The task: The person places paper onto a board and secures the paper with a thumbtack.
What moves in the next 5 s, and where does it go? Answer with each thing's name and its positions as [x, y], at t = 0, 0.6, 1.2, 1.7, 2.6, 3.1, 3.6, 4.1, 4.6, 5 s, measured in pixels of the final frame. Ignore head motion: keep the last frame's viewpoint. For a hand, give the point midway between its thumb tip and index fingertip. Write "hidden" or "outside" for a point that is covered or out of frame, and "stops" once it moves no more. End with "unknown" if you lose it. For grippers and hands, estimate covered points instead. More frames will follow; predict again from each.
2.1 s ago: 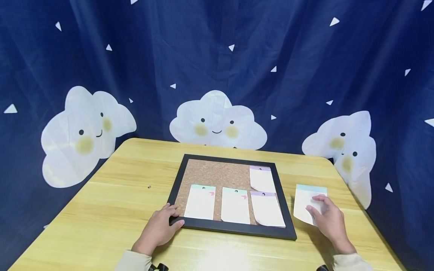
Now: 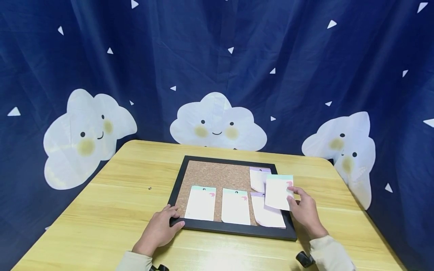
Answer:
white note paper with mint-green header: [279, 192] [272, 189] [267, 186] [263, 185] [257, 184] [249, 183] [247, 180] [244, 179] [240, 177] [239, 175]
right hand: [289, 193] [282, 190] [276, 189] [273, 190] [264, 190] [259, 189] [255, 187] [252, 184] [248, 182] [246, 179]

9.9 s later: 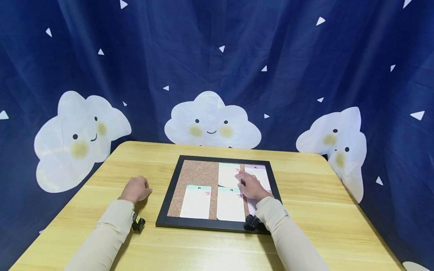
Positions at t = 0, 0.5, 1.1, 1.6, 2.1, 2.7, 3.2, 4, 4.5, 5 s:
small metal thumbtack: hidden hidden hidden hidden hidden hidden hidden [186, 171] [195, 172] [202, 171]
left hand: [146, 192] [145, 188] [145, 188] [143, 187] [143, 188] [147, 183] [161, 176] [182, 174] [193, 175] [201, 174]

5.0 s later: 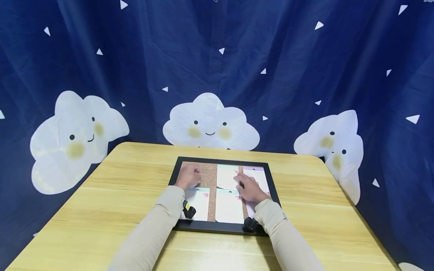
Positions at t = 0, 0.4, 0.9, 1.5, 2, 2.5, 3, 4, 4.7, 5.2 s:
small metal thumbtack: [201, 172] [207, 172] [211, 170] [217, 169] [221, 168] [225, 168] hidden hidden hidden hidden
left hand: [199, 176] [205, 175] [208, 173] [214, 171] [220, 170] [225, 170] stops

